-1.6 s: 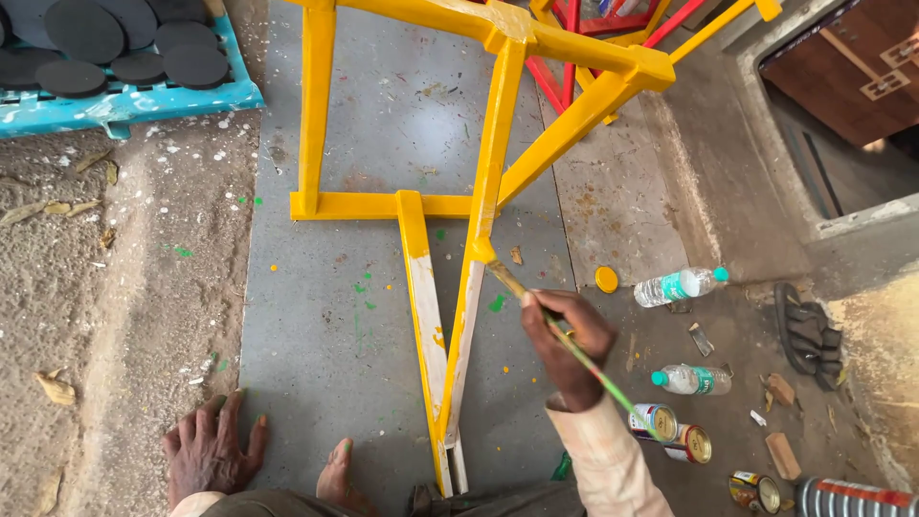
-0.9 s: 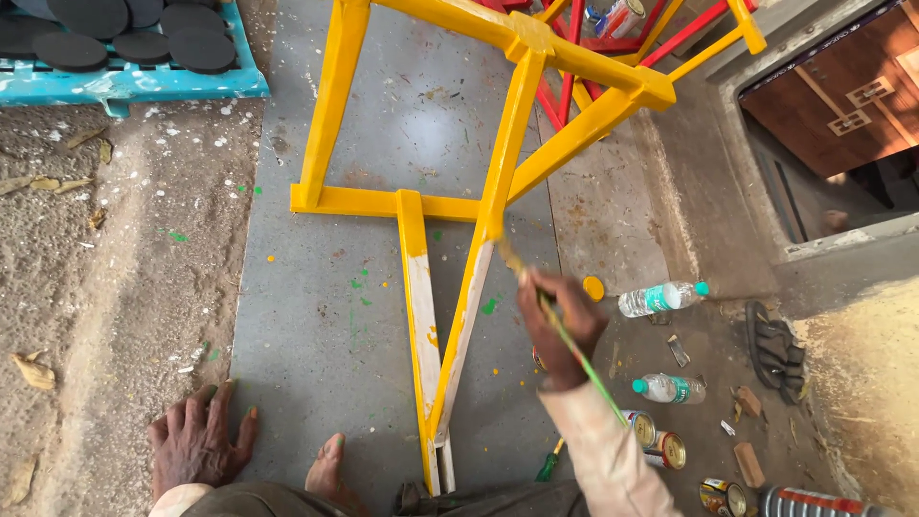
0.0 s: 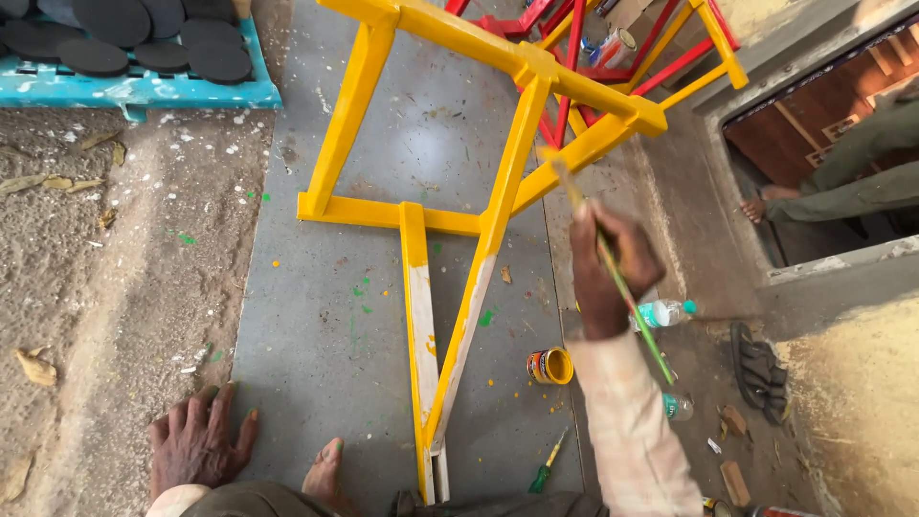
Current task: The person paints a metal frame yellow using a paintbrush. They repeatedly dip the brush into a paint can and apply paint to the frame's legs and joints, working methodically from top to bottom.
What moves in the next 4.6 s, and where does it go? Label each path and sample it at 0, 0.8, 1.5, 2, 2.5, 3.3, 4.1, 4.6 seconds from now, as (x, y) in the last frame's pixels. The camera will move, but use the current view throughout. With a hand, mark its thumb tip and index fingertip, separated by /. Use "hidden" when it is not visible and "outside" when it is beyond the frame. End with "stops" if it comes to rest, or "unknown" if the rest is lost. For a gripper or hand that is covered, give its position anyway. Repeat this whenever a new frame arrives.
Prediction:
green-handled paintbrush: (609, 261) (593, 299) (617, 321) (619, 348) (585, 400) (609, 368) (641, 373) (723, 463)
left hand: (258, 415)/(230, 377) (262, 423)/(233, 384) (287, 413)/(254, 376) (304, 408)/(272, 369) (309, 426)/(275, 387) (326, 398)/(295, 363) (357, 389)/(322, 348) (362, 442)/(329, 413)
right hand: (580, 215)/(589, 211) (558, 244)/(568, 239) (587, 269)/(596, 263) (574, 313)/(580, 309) (555, 362)/(565, 354) (564, 353)/(565, 341) (599, 368)/(593, 346) (698, 445)/(697, 437)

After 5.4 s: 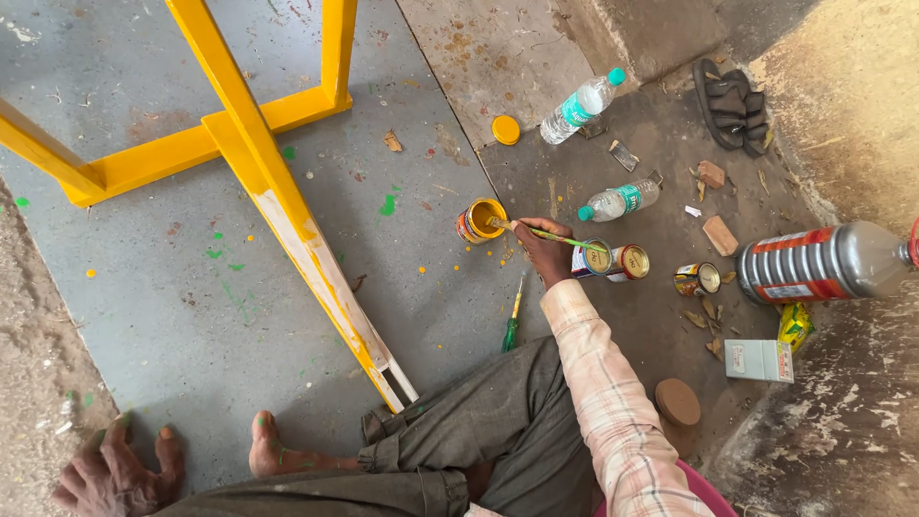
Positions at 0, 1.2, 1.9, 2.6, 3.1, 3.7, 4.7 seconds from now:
green-handled paintbrush: (549, 236) (587, 350) (345, 358) (266, 216) (387, 430) (374, 416) (379, 329)
left hand: (170, 413)/(115, 406) outside outside/(60, 504) (120, 504)/(59, 487) outside/(48, 505) (108, 504)/(45, 486) (122, 482)/(64, 463)
right hand: (508, 216)/(511, 214) (560, 333)/(556, 313) (288, 305)/(287, 302) (151, 135)/(153, 125) (315, 397)/(313, 394) (319, 385)/(320, 378) (313, 294)/(321, 287)

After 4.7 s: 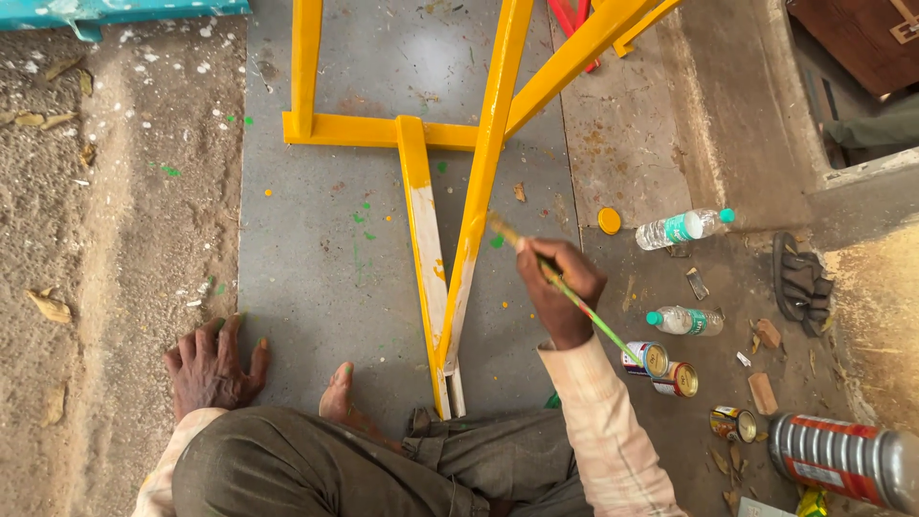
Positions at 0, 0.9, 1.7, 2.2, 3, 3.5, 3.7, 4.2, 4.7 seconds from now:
green-handled paintbrush: (564, 290) (592, 218) (549, 337) (525, 410) (526, 429) (646, 343) (637, 333) (657, 359) (695, 405)
left hand: (268, 342)/(236, 307) (264, 344)/(232, 311) (259, 364)/(225, 330) (259, 362)/(225, 329) (261, 371)/(229, 336) (284, 349)/(247, 329) (285, 351)/(248, 328) (269, 380)/(232, 354) (266, 404)/(228, 381)
right hand: (525, 246)/(534, 244) (552, 161)/(563, 157) (512, 290)/(522, 285) (486, 365)/(495, 356) (489, 394)/(494, 385) (628, 315)/(632, 312) (616, 307)/(620, 306) (631, 328)/(631, 326) (669, 369)/(671, 365)

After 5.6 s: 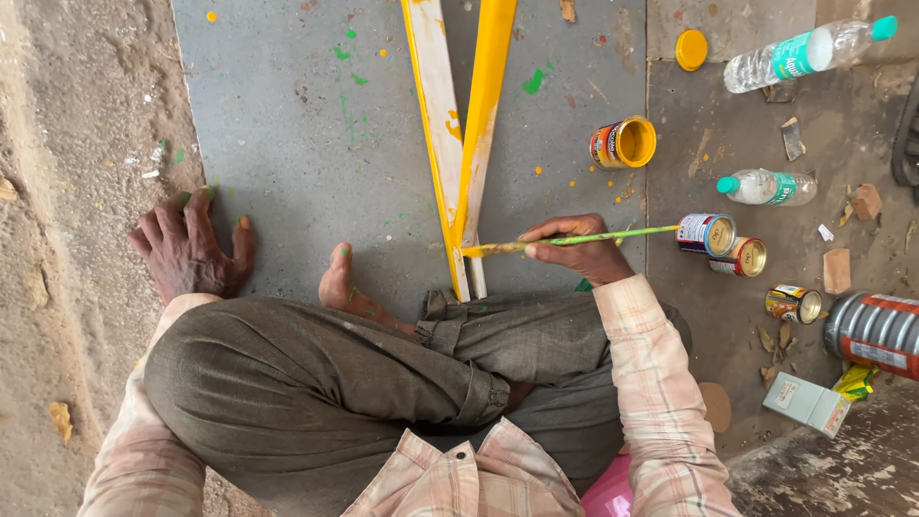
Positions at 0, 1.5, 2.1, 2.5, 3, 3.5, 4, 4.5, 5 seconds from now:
green-handled paintbrush: (570, 240) (561, 230) (560, 229) (516, 275) (561, 213) (552, 226) (503, 256) (532, 214) (542, 230)
left hand: (242, 224)/(207, 197) (246, 211)/(210, 186) (242, 209)/(205, 179) (242, 205)/(205, 175) (242, 203)/(202, 172) (240, 205)/(202, 174) (235, 206)/(196, 175) stops
right hand: (535, 254)/(529, 239) (510, 241)/(507, 230) (506, 217)/(507, 203) (474, 266)/(471, 253) (514, 181)/(519, 167) (489, 227)/(486, 214) (469, 229)/(462, 214) (478, 191)/(480, 179) (481, 232)/(480, 218)

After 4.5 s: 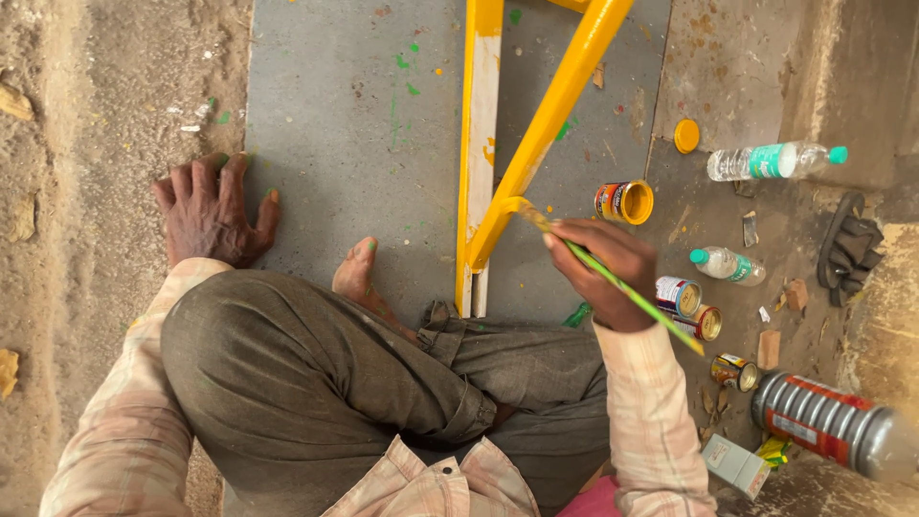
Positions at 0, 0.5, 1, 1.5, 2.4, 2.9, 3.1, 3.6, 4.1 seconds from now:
green-handled paintbrush: (602, 271) (602, 287) (584, 290) (625, 250) (709, 245) (688, 216) (686, 217) (707, 250) (685, 262)
left hand: (273, 200)/(239, 158) (270, 204)/(237, 163) (271, 202)/(239, 158) (272, 200)/(241, 159) (284, 171)/(257, 140) (296, 160)/(267, 130) (295, 162)/(265, 132) (295, 165)/(266, 133) (298, 174)/(269, 130)
right hand: (551, 240)/(557, 229) (539, 278)/(542, 264) (542, 259)/(548, 246) (567, 233)/(571, 219) (680, 207)/(690, 203) (666, 185)/(669, 185) (664, 189)/(665, 188) (689, 220)/(690, 222) (659, 243)/(667, 230)

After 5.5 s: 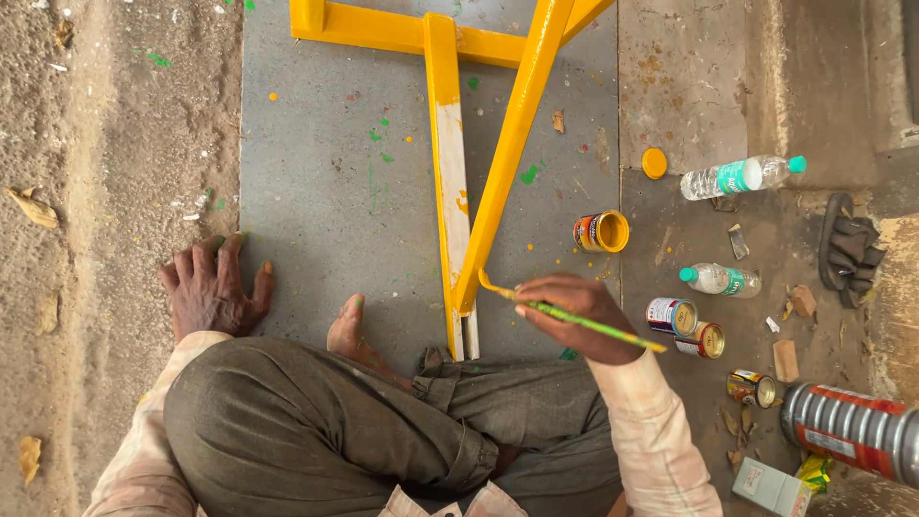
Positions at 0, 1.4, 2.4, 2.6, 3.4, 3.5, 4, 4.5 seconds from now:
green-handled paintbrush: (569, 317) (517, 324) (486, 295) (504, 258) (518, 178) (469, 248) (570, 110) (554, 267)
left hand: (268, 271)/(238, 235) (254, 275)/(221, 246) (255, 268)/(222, 238) (253, 267)/(219, 236) (248, 271)/(215, 235) (248, 273)/(215, 238) (253, 266)/(221, 232) (258, 260)/(225, 225)
right hand: (519, 311)/(517, 298) (467, 329)/(465, 314) (438, 297)/(441, 289) (450, 258)/(452, 254) (466, 161)/(463, 156) (434, 223)/(438, 217) (489, 128)/(490, 118) (492, 232)/(493, 222)

